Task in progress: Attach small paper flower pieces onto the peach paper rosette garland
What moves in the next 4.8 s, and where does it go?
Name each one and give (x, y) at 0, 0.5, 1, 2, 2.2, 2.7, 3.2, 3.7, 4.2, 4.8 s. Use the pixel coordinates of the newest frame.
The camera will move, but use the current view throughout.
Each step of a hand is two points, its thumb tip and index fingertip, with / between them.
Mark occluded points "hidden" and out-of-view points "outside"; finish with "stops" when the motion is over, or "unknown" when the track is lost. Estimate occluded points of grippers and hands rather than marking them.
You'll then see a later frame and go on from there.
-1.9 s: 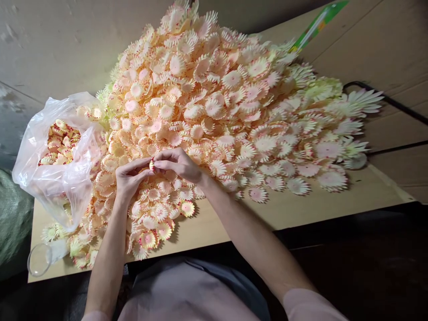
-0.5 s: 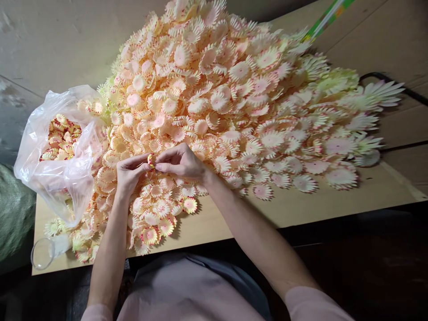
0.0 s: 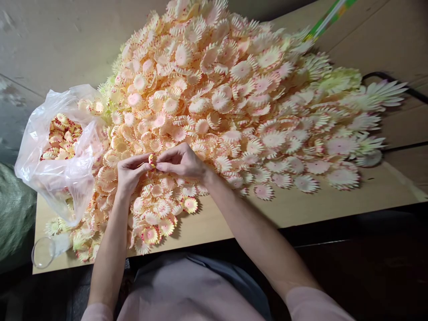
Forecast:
small stack of red-tipped paper flower pieces: (152, 160) (147, 160) (130, 158) (149, 158) (150, 158) (150, 159) (144, 156) (137, 155) (148, 157) (156, 153)
left hand: (152, 165)/(148, 156) (148, 163)/(143, 153) (124, 154)/(124, 150) (151, 163)/(147, 153) (151, 163)/(147, 153) (152, 164)/(149, 154) (143, 158)/(138, 151) (137, 153)/(132, 150) (149, 160)/(145, 153) (152, 161)/(150, 154)
right hand: (156, 169)/(154, 168) (158, 164)/(159, 163) (170, 154)/(174, 156) (156, 164)/(154, 159) (156, 165)/(154, 159) (155, 164)/(154, 159) (159, 151)/(162, 147) (157, 159)/(156, 154) (156, 158)/(163, 150) (164, 149)/(164, 153)

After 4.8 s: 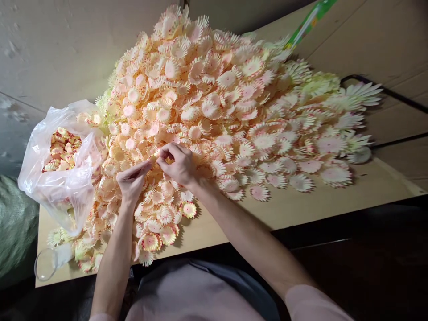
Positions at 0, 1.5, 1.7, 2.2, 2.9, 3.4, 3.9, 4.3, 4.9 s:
small stack of red-tipped paper flower pieces: (153, 160) (155, 159) (152, 160) (148, 158) (143, 161) (149, 164) (152, 166) stops
left hand: (149, 168)/(147, 162) (152, 169)/(146, 158) (152, 169)/(148, 160) (151, 171)/(143, 160) (147, 170)/(138, 156) (153, 175)/(142, 155) (156, 179)/(150, 161) (151, 172)/(152, 162) (151, 171)/(152, 162)
right hand: (161, 157)/(161, 160) (160, 157)/(157, 153) (159, 159)/(152, 159) (152, 165)/(149, 158) (156, 163)/(152, 162) (156, 164)/(155, 159) (156, 171)/(155, 165) stops

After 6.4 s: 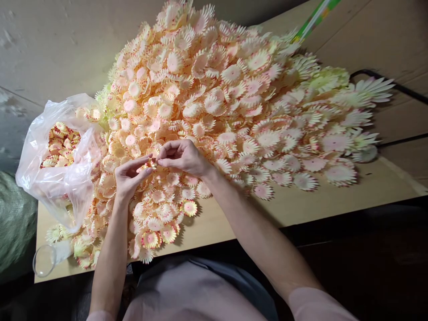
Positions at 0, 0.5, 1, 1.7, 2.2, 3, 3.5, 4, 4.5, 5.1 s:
small stack of red-tipped paper flower pieces: (153, 162) (146, 162) (149, 163) (150, 162) (144, 161) (150, 158) (148, 159) (147, 161) (150, 157) (150, 157)
left hand: (152, 172)/(147, 160) (142, 162)/(137, 158) (148, 165)/(144, 159) (147, 164)/(144, 158) (142, 161)/(138, 157) (148, 164)/(146, 161) (150, 163)/(144, 158) stops
right hand: (158, 165)/(161, 159) (160, 163)/(159, 164) (152, 170)/(154, 161) (154, 174)/(154, 162) (162, 159)/(159, 161) (167, 148)/(162, 152) (148, 170)/(154, 163) (150, 165)/(153, 162) (153, 160)/(157, 156) (154, 161)/(158, 156)

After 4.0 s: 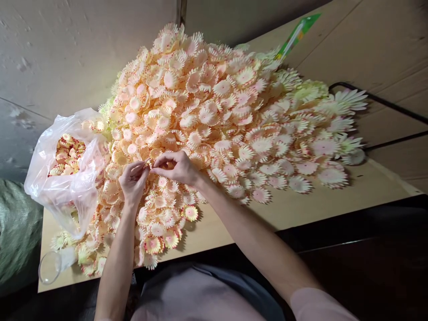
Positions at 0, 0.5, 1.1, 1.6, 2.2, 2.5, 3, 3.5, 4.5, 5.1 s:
small stack of red-tipped paper flower pieces: (149, 168) (152, 164) (152, 165) (143, 166) (143, 165) (144, 166) (151, 166) (136, 163) (148, 164) (152, 161)
left hand: (150, 170)/(144, 164) (151, 171)/(146, 165) (152, 170)/(147, 165) (142, 166)/(136, 162) (140, 167)/(134, 164) (140, 168)/(136, 165) (152, 172)/(146, 164) (135, 165)/(128, 162) (146, 167)/(142, 163) (152, 171)/(146, 161)
right hand: (152, 172)/(154, 169) (154, 167)/(158, 163) (155, 168)/(159, 163) (159, 164)/(165, 158) (158, 165)/(156, 167) (162, 163)/(167, 161) (151, 171)/(157, 170) (169, 149)/(178, 154) (157, 169)/(158, 163) (154, 169)/(154, 170)

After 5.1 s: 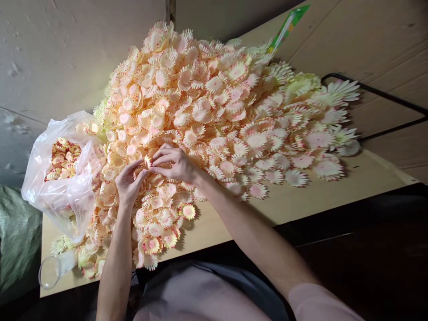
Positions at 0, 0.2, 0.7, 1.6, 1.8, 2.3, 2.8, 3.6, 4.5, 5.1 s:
small stack of red-tipped paper flower pieces: (147, 162) (148, 165) (148, 167) (151, 169) (151, 170) (133, 170) (145, 169) (138, 166) (133, 167) (150, 165)
left hand: (148, 172)/(141, 162) (150, 175)/(144, 164) (151, 177)/(145, 168) (153, 180)/(148, 167) (149, 178)/(145, 171) (131, 169)/(127, 169) (148, 174)/(141, 163) (134, 166)/(130, 172) (129, 166)/(126, 173) (147, 172)/(145, 172)
right hand: (149, 170)/(150, 171) (151, 174)/(148, 174) (156, 170)/(158, 165) (155, 172)/(160, 166) (156, 171)/(162, 164) (159, 161)/(157, 155) (148, 174)/(152, 173) (153, 172)/(160, 173) (165, 149)/(172, 156) (153, 172)/(150, 171)

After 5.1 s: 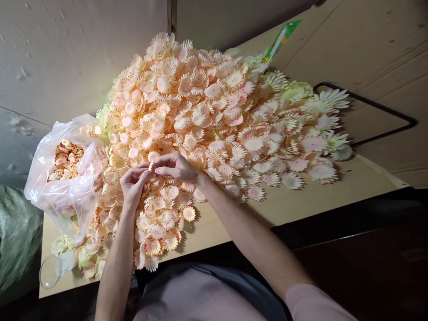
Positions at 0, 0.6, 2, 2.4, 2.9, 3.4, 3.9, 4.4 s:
small stack of red-tipped paper flower pieces: (151, 167) (152, 168) (151, 170) (151, 170) (149, 171) (144, 171) (126, 168) (144, 166)
left hand: (148, 173)/(146, 173) (152, 175)/(147, 172) (148, 173)/(146, 169) (145, 170)/(143, 172) (149, 174)/(147, 174) (145, 170)/(143, 173) (122, 167)/(122, 171) (143, 172)/(140, 174)
right hand: (154, 173)/(151, 172) (156, 176)/(153, 175) (155, 174)/(154, 173) (156, 173)/(156, 174) (153, 175)/(155, 175) (160, 163)/(165, 167) (174, 144)/(176, 152) (149, 170)/(147, 170)

